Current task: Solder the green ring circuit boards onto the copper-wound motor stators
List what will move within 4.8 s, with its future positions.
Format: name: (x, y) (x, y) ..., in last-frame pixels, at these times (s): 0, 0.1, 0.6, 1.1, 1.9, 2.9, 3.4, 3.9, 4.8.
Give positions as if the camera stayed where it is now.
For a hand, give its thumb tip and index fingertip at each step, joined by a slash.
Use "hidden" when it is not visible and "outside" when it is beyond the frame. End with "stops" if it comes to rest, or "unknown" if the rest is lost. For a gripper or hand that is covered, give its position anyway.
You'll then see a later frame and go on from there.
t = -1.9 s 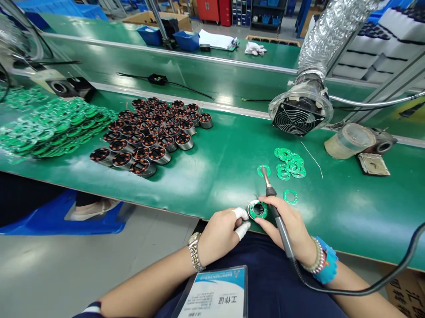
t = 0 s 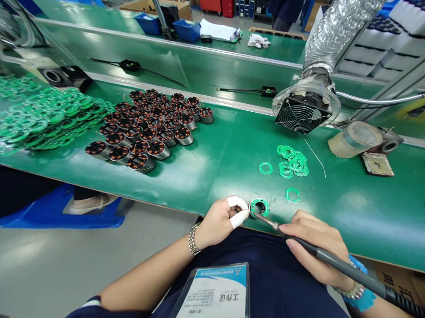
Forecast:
soldering iron: (319, 253) (319, 252) (318, 238) (287, 216) (285, 208) stops
motor stator topped with green ring board: (258, 208) (259, 208) (259, 209) (260, 203) (262, 197) stops
left hand: (249, 214)/(246, 217) (249, 214)/(246, 217) (250, 214)/(246, 217) (254, 214)/(250, 209) (249, 207)/(252, 205) (257, 199)/(252, 205) (264, 200)/(252, 203) (252, 197)/(253, 200) (254, 195)/(250, 202)
right hand: (291, 240)/(278, 232) (290, 240)/(277, 232) (290, 228)/(284, 217) (264, 213)/(266, 196) (267, 207)/(267, 192) (266, 205)/(265, 192) (265, 207)/(265, 193) (266, 206)/(264, 189) (264, 206)/(263, 191)

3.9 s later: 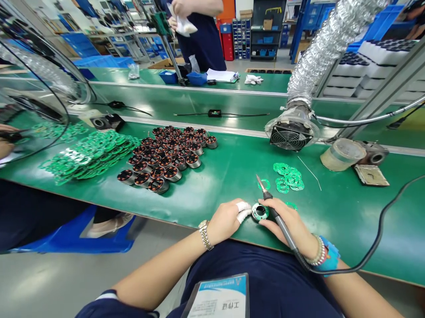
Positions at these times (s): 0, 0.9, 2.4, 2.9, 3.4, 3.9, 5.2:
motor stator topped with green ring board: (260, 212) (264, 203) (263, 211) (264, 208) (269, 206) (271, 204) (279, 195)
left hand: (251, 211)/(253, 215) (252, 209)/(249, 216) (253, 208)/(251, 219) (251, 211)/(251, 215) (249, 210)/(252, 212) (252, 214)/(255, 213) (255, 208)/(254, 206)

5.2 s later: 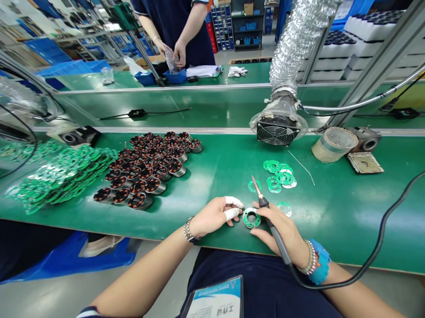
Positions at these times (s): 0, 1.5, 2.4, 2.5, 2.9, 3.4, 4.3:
soldering iron: (274, 232) (300, 213) (282, 233) (280, 232) (280, 238) (275, 242) (312, 232)
motor stator topped with green ring board: (252, 218) (190, 129) stops
copper-wound motor stator: (196, 147) (207, 156) (233, 225) (234, 225) (240, 231) (246, 236) (245, 222)
green ring circuit board: (284, 209) (284, 208) (265, 221) (264, 219) (265, 222) (262, 221) (266, 220)
left hand: (245, 215)/(245, 211) (210, 162)/(210, 157) (230, 244)/(229, 214) (236, 242)/(232, 213) (243, 245)/(239, 223) (246, 244)/(248, 228) (247, 233)/(249, 215)
right hand: (257, 228)/(256, 213) (287, 213)/(284, 197) (266, 227)/(261, 213) (263, 226)/(258, 213) (260, 228)/(256, 218) (265, 228)/(258, 220) (288, 229)/(281, 226)

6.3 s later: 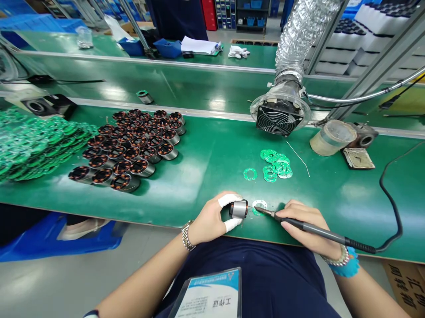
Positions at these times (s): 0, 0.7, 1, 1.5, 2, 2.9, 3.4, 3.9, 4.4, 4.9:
soldering iron: (307, 227) (370, 164) (325, 214) (296, 221) (299, 221) (263, 215) (279, 218) (272, 217) (264, 225) (262, 215)
copper-wound motor stator: (238, 209) (239, 211) (237, 209) (242, 213) (243, 213) (242, 216) (243, 215) (243, 216) (244, 216) (241, 217)
green ring circuit board: (260, 208) (260, 208) (260, 208) (263, 204) (266, 207) (245, 212) (244, 212) (244, 212) (246, 212) (245, 216)
left hand: (241, 219)/(243, 203) (238, 218)/(244, 202) (239, 219)/(241, 200) (234, 216)/(245, 200) (246, 225)/(245, 204) (245, 225)/(237, 205) (242, 225)/(244, 217) (243, 224)/(245, 218) (232, 216)/(232, 215) (243, 212)/(239, 214)
right hand: (283, 221)/(276, 217) (352, 154)/(353, 142) (303, 203)/(299, 195) (275, 206)/(270, 199) (268, 216)/(271, 198) (240, 229)/(239, 204) (260, 217)/(255, 205) (260, 209)/(252, 200) (247, 225)/(244, 207) (245, 208)/(241, 197)

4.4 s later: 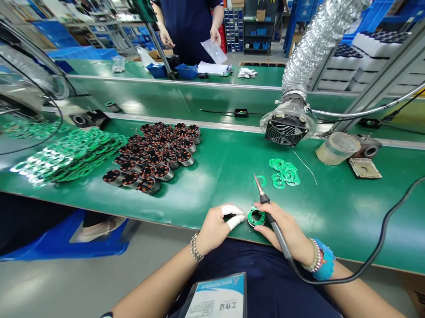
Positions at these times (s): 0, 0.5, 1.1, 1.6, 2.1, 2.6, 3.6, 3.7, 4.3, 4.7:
soldering iron: (275, 227) (273, 217) (287, 225) (303, 235) (304, 234) (278, 222) (271, 232) (270, 231) (263, 224) (259, 224)
copper-wound motor stator: (256, 218) (254, 219) (256, 217) (256, 218) (255, 218) (256, 216) (250, 220) (250, 221) (246, 221) (245, 221)
green ring circuit board: (256, 216) (255, 220) (256, 216) (257, 216) (256, 216) (257, 215) (251, 219) (251, 219) (248, 221) (247, 221)
left hand: (245, 218)/(244, 218) (255, 214)/(251, 216) (250, 211)/(247, 214) (249, 212)/(247, 214) (249, 212)/(246, 214) (247, 215)/(247, 217) (237, 227)/(241, 224) (238, 225)/(241, 226) (248, 219)/(244, 221) (248, 221)/(244, 222)
right hand: (259, 227)/(256, 210) (257, 211)/(253, 200) (266, 214)/(262, 208) (279, 227)/(268, 222) (281, 227)/(271, 219) (260, 224)/(253, 209) (253, 229)/(251, 213) (254, 229)/(250, 213) (251, 216)/(242, 211) (248, 215)/(237, 210)

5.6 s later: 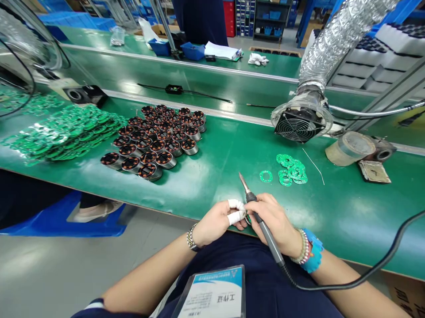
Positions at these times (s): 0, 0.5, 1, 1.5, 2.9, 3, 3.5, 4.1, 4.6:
soldering iron: (264, 228) (309, 240) (306, 238) (280, 222) (297, 233) (306, 240) (306, 242) (297, 230) (281, 222)
green ring circuit board: (250, 216) (254, 214) (254, 214) (256, 210) stops
left hand: (251, 213)/(248, 216) (248, 214)/(245, 216) (247, 214)/(245, 216) (244, 208)/(244, 204) (251, 210)/(247, 213) (250, 210)/(246, 213) (250, 209)/(246, 213) (250, 209)/(246, 212) (252, 220)/(248, 208)
right hand: (253, 217)/(244, 210) (282, 231)/(272, 223) (282, 232)/(272, 224) (259, 219)/(258, 203) (272, 220)/(266, 213) (280, 228)/(272, 217) (281, 233)/(270, 225) (274, 221)/(272, 208) (260, 218)/(260, 203)

